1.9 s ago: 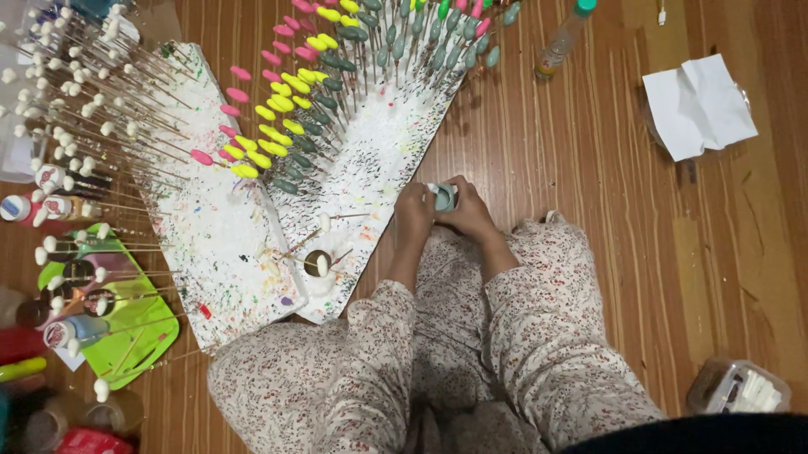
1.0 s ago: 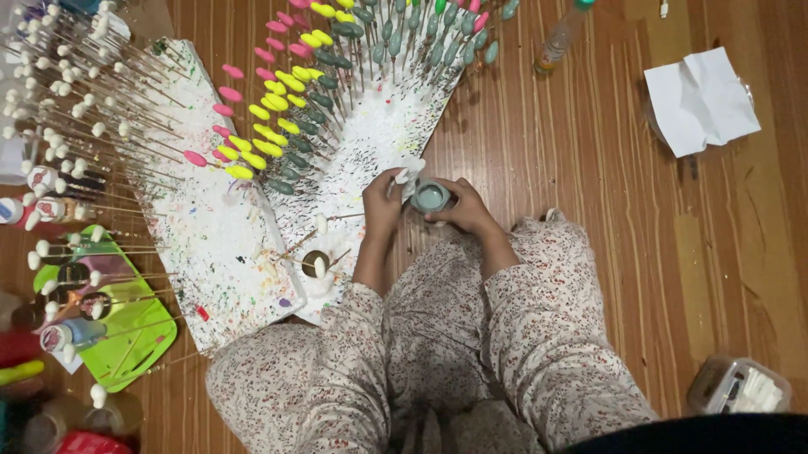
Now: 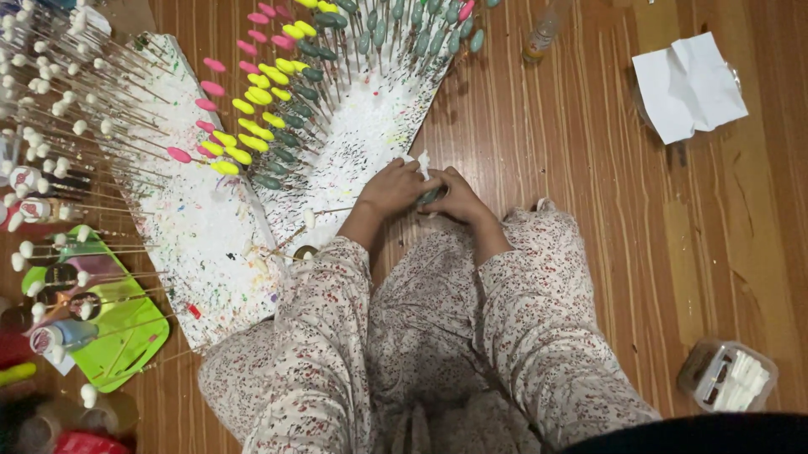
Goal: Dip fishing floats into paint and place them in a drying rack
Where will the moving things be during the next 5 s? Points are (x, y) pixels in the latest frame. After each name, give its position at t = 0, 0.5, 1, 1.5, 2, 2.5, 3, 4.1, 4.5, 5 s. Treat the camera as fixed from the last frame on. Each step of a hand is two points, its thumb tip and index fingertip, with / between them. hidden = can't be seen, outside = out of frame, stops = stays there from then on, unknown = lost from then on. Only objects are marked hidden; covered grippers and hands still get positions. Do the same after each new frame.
small jar of grey-green paint: (432, 195) (431, 191) (429, 186) (427, 185) (421, 185) (418, 186) (418, 181) (414, 174) stops
crumpled white tissue: (420, 163) (421, 164) (419, 177) (415, 187) (396, 186) (373, 184) (365, 196) (373, 183) stops
round gold jar lid: (304, 255) (304, 255) (304, 255) (304, 255) (304, 255) (304, 255) (304, 255) (310, 251) (308, 267) (368, 276)
left hand: (417, 188)/(428, 186) (416, 182)/(431, 174) (416, 198)/(417, 178) (409, 187)/(407, 177) (386, 183)/(385, 164) (359, 179)/(356, 171) (379, 217)/(364, 204) (308, 268)/(315, 262) (318, 273)/(312, 277) (380, 295)/(366, 261)
right hand: (419, 213)/(425, 173) (420, 214)/(427, 183) (420, 210)/(427, 172) (421, 206)/(430, 172) (416, 208)/(427, 172) (411, 209)/(423, 171) (415, 200)/(434, 163) (336, 266)/(336, 253) (341, 258)/(342, 252) (407, 223)/(409, 216)

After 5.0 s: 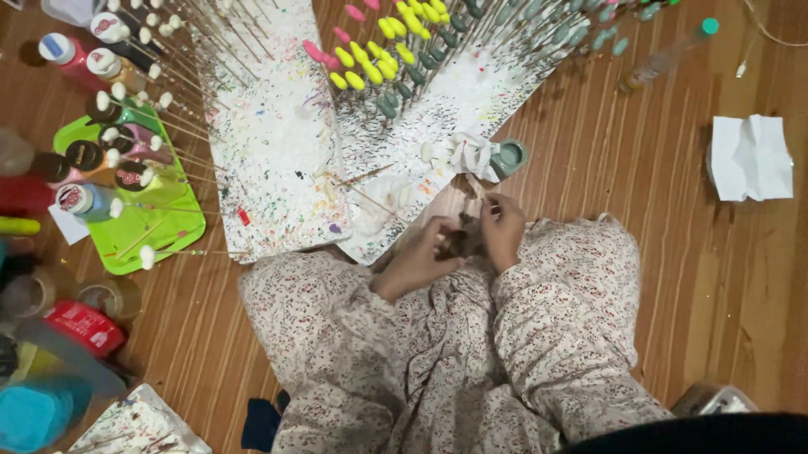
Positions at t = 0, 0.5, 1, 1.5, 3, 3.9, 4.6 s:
round gold jar lid: (452, 242) (505, 159) (515, 156) stops
left hand: (462, 264)/(453, 227) (519, 168)/(498, 150) (521, 176)/(517, 136) (521, 169)/(528, 161) (527, 168)/(513, 135) (518, 172)/(516, 137) (503, 159)/(520, 144)
right hand: (484, 204)/(487, 198) (509, 187)/(528, 157) (508, 178)/(521, 152) (506, 172)/(518, 154) (506, 173)/(523, 150) (511, 170)/(525, 143) (527, 185)/(537, 154)

